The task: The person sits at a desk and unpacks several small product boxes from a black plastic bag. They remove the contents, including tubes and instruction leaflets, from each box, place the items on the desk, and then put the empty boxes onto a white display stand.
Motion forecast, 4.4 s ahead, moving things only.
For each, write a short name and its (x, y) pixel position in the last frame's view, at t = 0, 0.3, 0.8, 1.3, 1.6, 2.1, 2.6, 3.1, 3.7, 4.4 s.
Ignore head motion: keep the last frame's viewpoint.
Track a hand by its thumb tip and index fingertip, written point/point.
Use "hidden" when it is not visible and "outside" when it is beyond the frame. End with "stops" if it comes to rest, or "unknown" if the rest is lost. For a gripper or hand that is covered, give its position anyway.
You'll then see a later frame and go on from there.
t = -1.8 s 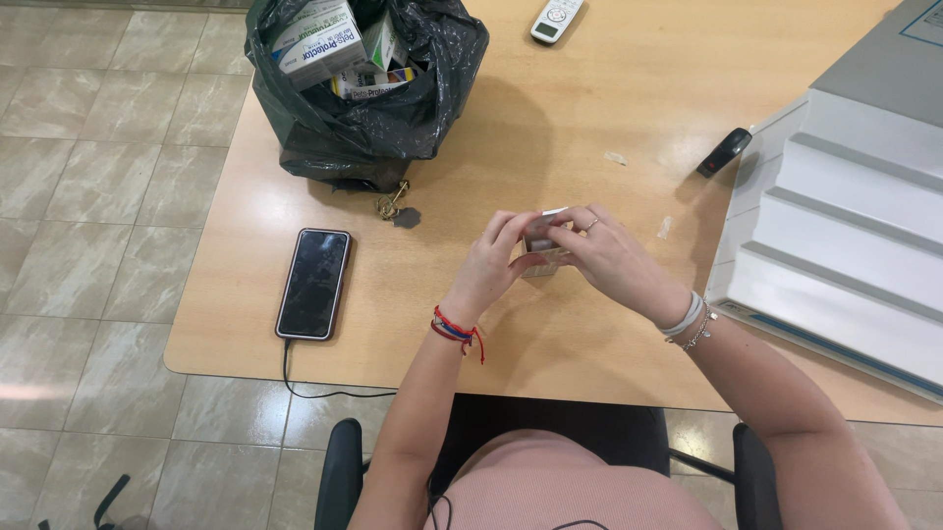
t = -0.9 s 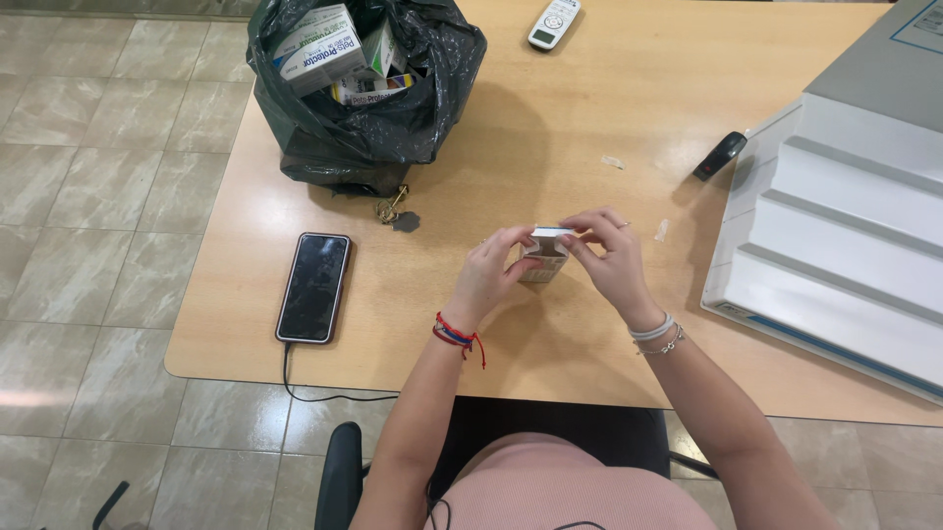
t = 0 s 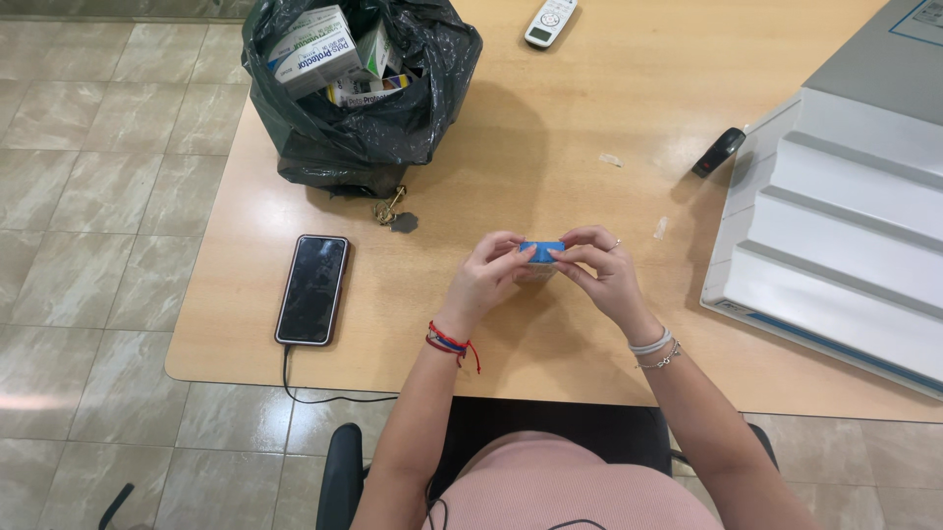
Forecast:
white and blue Pets Protector box: (541, 259) (539, 259) (551, 261) (546, 269) (565, 267) (726, 263) (920, 268) (910, 284) (897, 300) (864, 277)
white stepped display stand: (852, 218) (852, 218) (852, 218) (852, 218) (852, 218) (852, 218) (876, 160) (909, 154) (939, 160) (785, 181)
left hand: (531, 267)/(535, 252) (523, 261)/(521, 246) (512, 307)/(501, 229) (515, 298)/(485, 227) (531, 298)/(510, 233) (666, 294)/(653, 210) (691, 282)/(695, 230) (675, 246)/(694, 200) (693, 237)/(707, 189) (589, 227)/(581, 158)
right hand: (556, 264)/(554, 254) (557, 274)/(571, 226) (558, 291)/(591, 226) (548, 299)/(586, 237) (599, 277)/(607, 228) (726, 288)/(748, 235) (917, 291)/outside (918, 313)/outside (901, 327)/outside (862, 311)/(935, 275)

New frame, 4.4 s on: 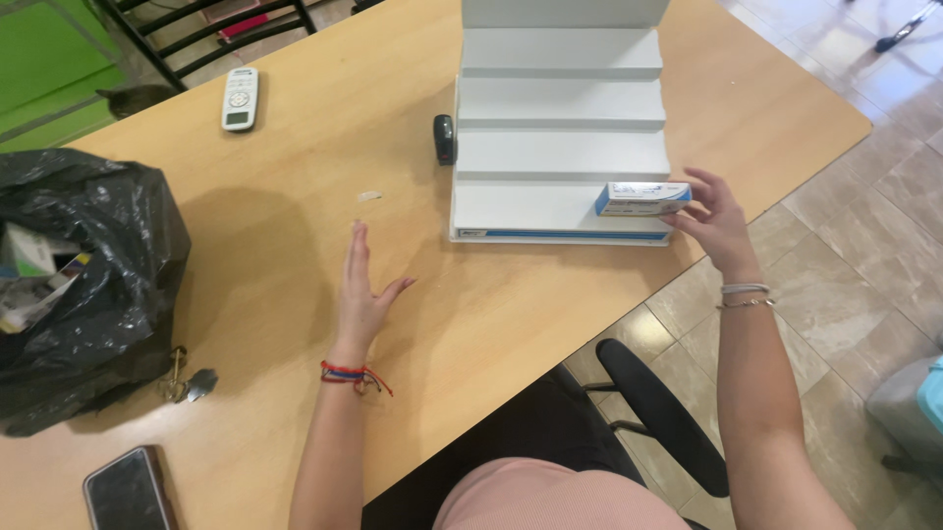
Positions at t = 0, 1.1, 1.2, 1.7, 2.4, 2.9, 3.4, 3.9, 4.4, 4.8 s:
white and blue Pets Protector box: (642, 199) (608, 262) stops
white and blue Pets Protector box: hidden (144, 193) (131, 197) outside outside outside outside outside outside outside
left hand: (411, 276)/(361, 224) (149, 198)/(154, 174) (168, 197)/(155, 182) (327, 382)/(334, 392) (359, 455)/(332, 427) (347, 426)/(329, 410) (337, 426)/(306, 409) (357, 454)/(317, 446) (348, 435)/(298, 439) (333, 430)/(330, 478)
right hand: (660, 224)/(688, 169) (296, 304)/(286, 287) (289, 297)/(283, 276) (375, 369)/(369, 291) (396, 431)/(399, 374) (404, 395)/(397, 344) (402, 393)/(399, 345) (388, 424)/(385, 387) (405, 397)/(396, 359) (409, 384)/(402, 348)

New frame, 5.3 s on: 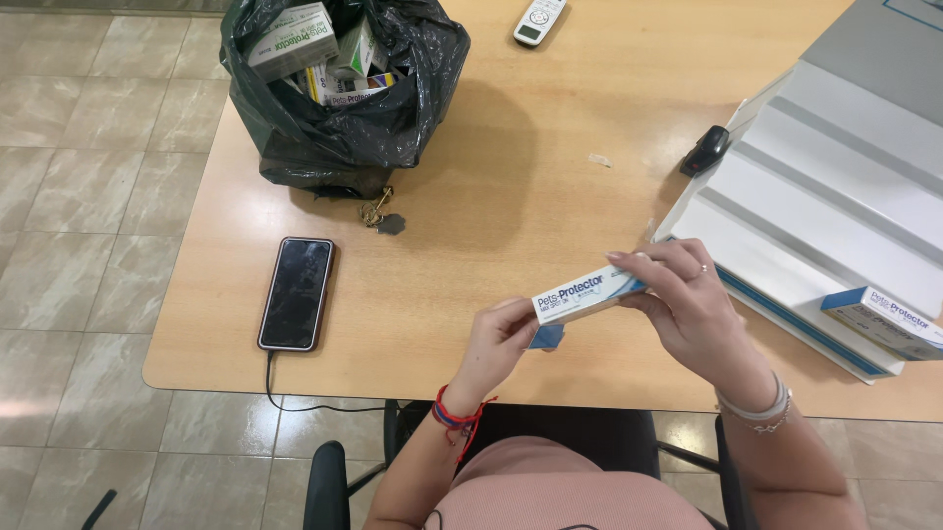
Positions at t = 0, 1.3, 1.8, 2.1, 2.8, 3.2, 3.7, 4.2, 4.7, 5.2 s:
white and blue Pets Protector box: (588, 291) (559, 315) (559, 311) (583, 279) (580, 253) stops
white and yellow instruction leaflet: hidden hidden hidden hidden (496, 271) (487, 258) (459, 258) (466, 273) (479, 255) (485, 274)
left hand: (545, 318)/(555, 305) (552, 342)/(566, 311) (558, 325)/(564, 311) (529, 303)/(540, 302) (489, 275)/(494, 288) (478, 265)/(483, 267) (450, 271)/(449, 269) (458, 285)/(452, 271) (472, 271)/(454, 247) (477, 265)/(469, 256)
right hand: (620, 295)/(610, 256) (592, 312)/(561, 284) (599, 306)/(564, 296) (625, 278)/(599, 256) (591, 273)/(609, 246) (579, 275)/(605, 241) (512, 283)/(500, 265) (495, 281)/(489, 259) (491, 271)/(498, 250) (491, 305)/(495, 281)

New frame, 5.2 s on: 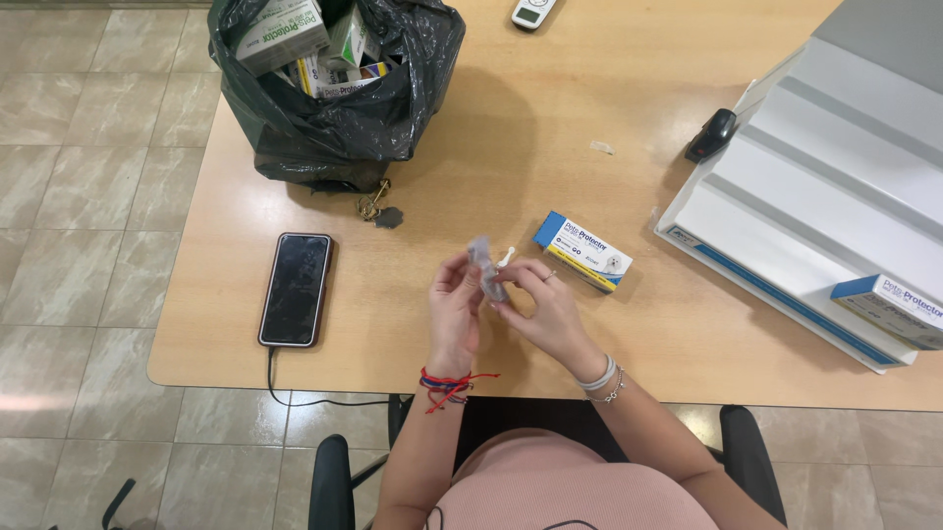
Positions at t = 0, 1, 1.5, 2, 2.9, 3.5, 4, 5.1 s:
white and yellow instruction leaflet: (486, 271) (503, 271) (511, 280) (532, 280) (533, 269) (539, 282) (528, 283) (546, 270)
left hand: (479, 262)/(470, 253) (499, 267)/(485, 272) (500, 265)/(473, 268) (538, 295)/(525, 260) (519, 291)/(511, 271) (535, 295)/(521, 272) (509, 282)/(501, 260) (561, 313)/(566, 289)
right hand: (493, 303)/(496, 279) (516, 288)/(508, 257) (522, 283)/(528, 254) (542, 282)/(546, 272) (544, 285)/(561, 267) (524, 303)/(557, 294) (543, 294)/(571, 290) (575, 285)/(571, 257)

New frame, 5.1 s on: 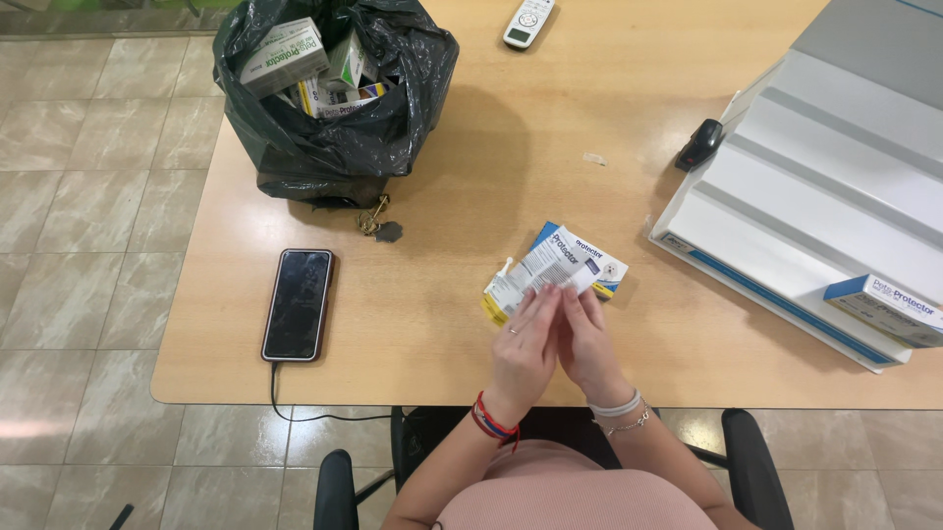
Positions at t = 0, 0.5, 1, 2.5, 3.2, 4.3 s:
white and yellow instruction leaflet: (541, 275) (543, 303) (522, 310) (448, 283) (454, 280) (500, 293)
left hand: (557, 316)/(560, 292) (513, 278)/(512, 258) (514, 307)/(483, 274) (425, 288)/(400, 263) (428, 285)/(388, 260) (474, 291)/(456, 263)
right hand: (570, 289)/(566, 263) (560, 282)/(553, 267) (523, 286)/(526, 274) (586, 289)/(589, 272) (471, 259)/(482, 229) (527, 280)/(514, 266)

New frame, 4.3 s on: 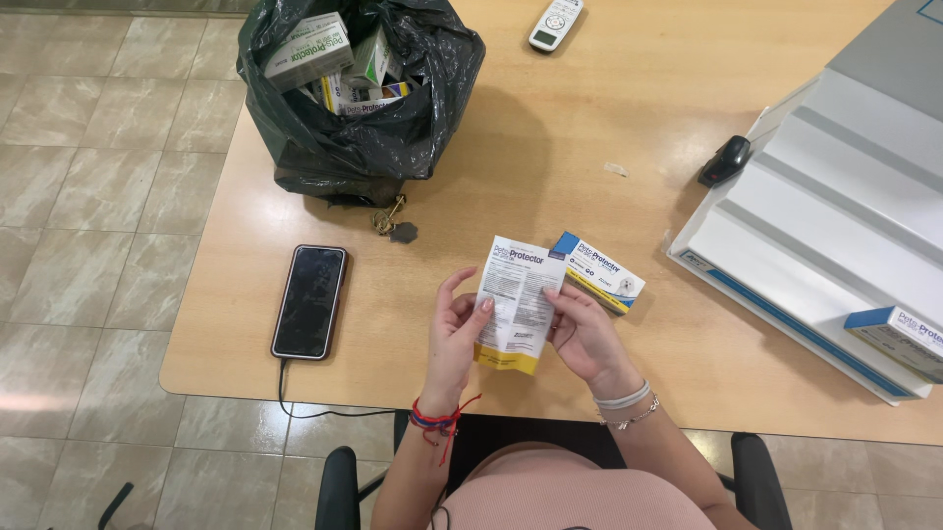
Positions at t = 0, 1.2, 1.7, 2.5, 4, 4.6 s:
white and yellow instruction leaflet: (519, 305) (507, 311) (507, 292) (527, 341) (474, 285) (495, 305)
small white applicator tube: (513, 289) (513, 289) (513, 289) (513, 289) (516, 258) (505, 289)
left hand: (493, 302)/(475, 271) (502, 317)/(505, 300) (489, 309)/(479, 266) (506, 352)/(514, 338) (470, 303)/(466, 266) (483, 304)/(492, 288)
right hand: (547, 293)/(534, 276) (510, 302)/(518, 255) (544, 280)/(535, 250) (563, 332)/(558, 322) (537, 261)/(531, 259) (534, 292)/(526, 299)

